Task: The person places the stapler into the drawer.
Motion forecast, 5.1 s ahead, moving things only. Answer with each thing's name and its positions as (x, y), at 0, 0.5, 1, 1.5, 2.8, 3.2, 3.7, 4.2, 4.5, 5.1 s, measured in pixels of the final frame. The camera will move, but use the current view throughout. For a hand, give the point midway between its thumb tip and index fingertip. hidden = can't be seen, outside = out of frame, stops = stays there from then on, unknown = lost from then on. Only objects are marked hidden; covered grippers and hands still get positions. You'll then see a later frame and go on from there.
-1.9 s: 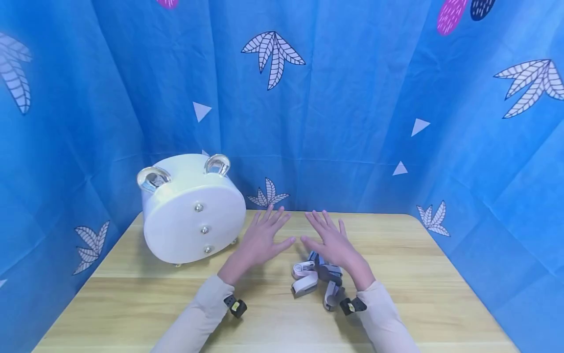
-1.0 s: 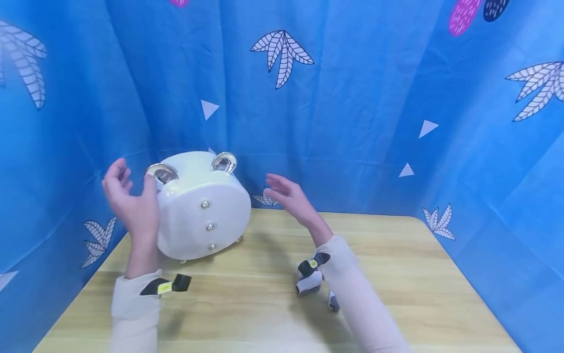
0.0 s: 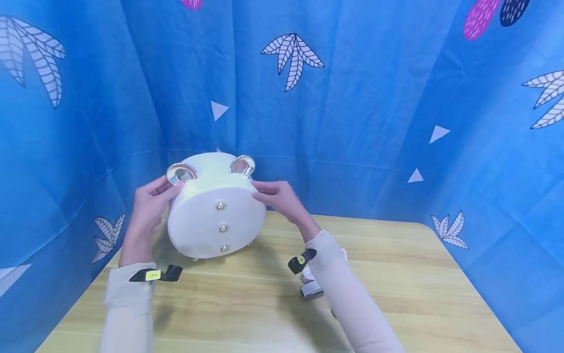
white oval drawer organizer with gold ears: (216, 207) (253, 204) (276, 203) (277, 201) (281, 204) stops
white arched drawer: (219, 205) (255, 204) (277, 205) (278, 203) (282, 203) (284, 207) (283, 208) (283, 220) (281, 226) (281, 233)
white rectangular drawer: (222, 227) (256, 227) (275, 227) (276, 226) (279, 228) (279, 228) (279, 228) hidden hidden hidden
left hand: (175, 178) (217, 175) (245, 173) stops
right hand: (247, 189) (284, 193) (308, 197) (310, 198) (295, 205) (280, 209) (276, 211) (275, 232) (272, 244) (273, 255)

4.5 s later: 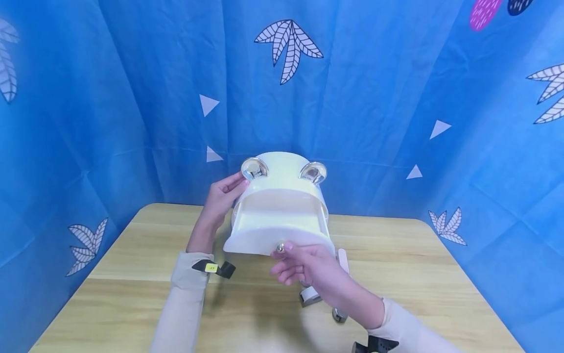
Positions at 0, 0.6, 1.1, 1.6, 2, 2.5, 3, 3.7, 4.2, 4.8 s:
pink and gray mini stapler: (343, 261) (343, 261) (343, 261) (343, 261) (343, 261) (343, 261) (343, 263) (340, 257) (340, 248) (348, 253)
right hand: (273, 252) (274, 264) (274, 269) (275, 267) (293, 266) (342, 233) (338, 261) (336, 265) (337, 251) (340, 255)

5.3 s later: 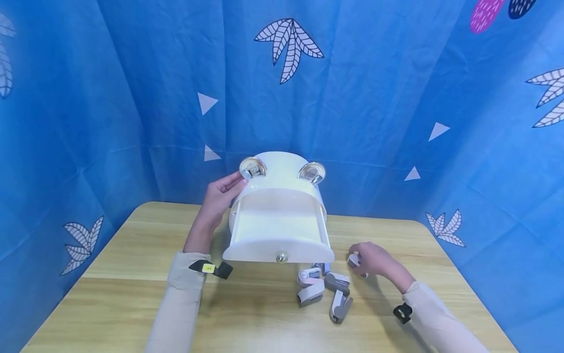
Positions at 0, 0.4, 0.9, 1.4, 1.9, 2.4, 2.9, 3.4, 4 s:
pink and gray mini stapler: (355, 261) (358, 256) (356, 232) (330, 210) (293, 198) (265, 206) (262, 214) (260, 218) (262, 222)
right hand: (350, 265) (352, 258) (348, 235) (322, 217) (287, 205) (258, 210) (257, 218) (255, 222) (253, 217)

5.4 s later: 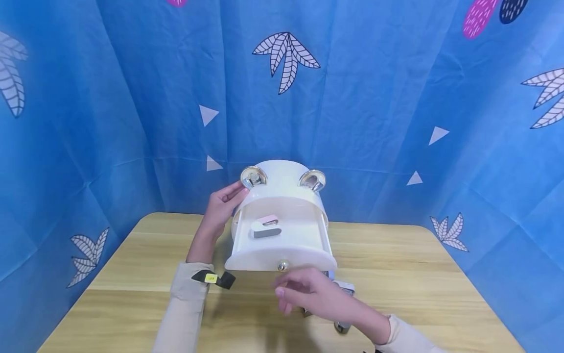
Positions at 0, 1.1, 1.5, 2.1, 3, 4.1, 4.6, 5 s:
white arched drawer: (281, 244) (285, 232) (284, 224) (283, 217) stops
right hand: (271, 293) (276, 257) (274, 245) (275, 233) (274, 229) (286, 245) (275, 243) (273, 246)

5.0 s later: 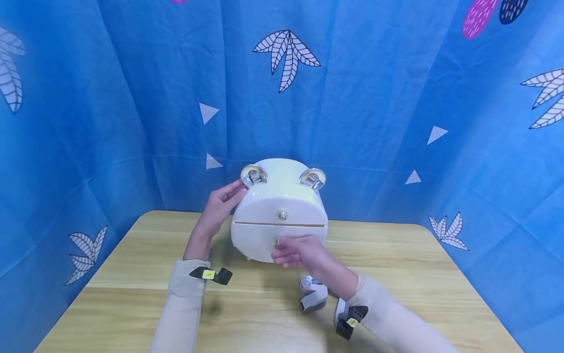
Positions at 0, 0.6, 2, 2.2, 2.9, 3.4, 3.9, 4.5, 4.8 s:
white rectangular drawer: (279, 238) (277, 246) (282, 256) stops
gray and white mini stapler: hidden (344, 284) (344, 284) (343, 285) (342, 287) (341, 286) (353, 276) (351, 229) (321, 224)
right hand: (272, 244) (270, 263) (278, 289) (303, 283) (341, 287) (339, 291) (351, 280) (355, 235) (326, 228)

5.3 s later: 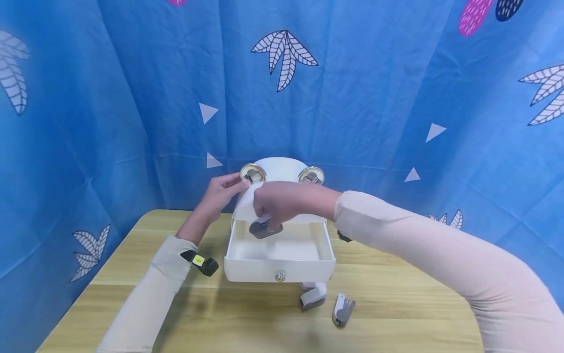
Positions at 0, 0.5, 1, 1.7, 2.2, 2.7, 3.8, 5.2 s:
gray and white mini stapler: (264, 227) (256, 241) (254, 247) stops
right hand: (269, 224) (257, 237) (256, 243) (252, 234) (288, 218) (341, 227) (323, 266) (358, 273)

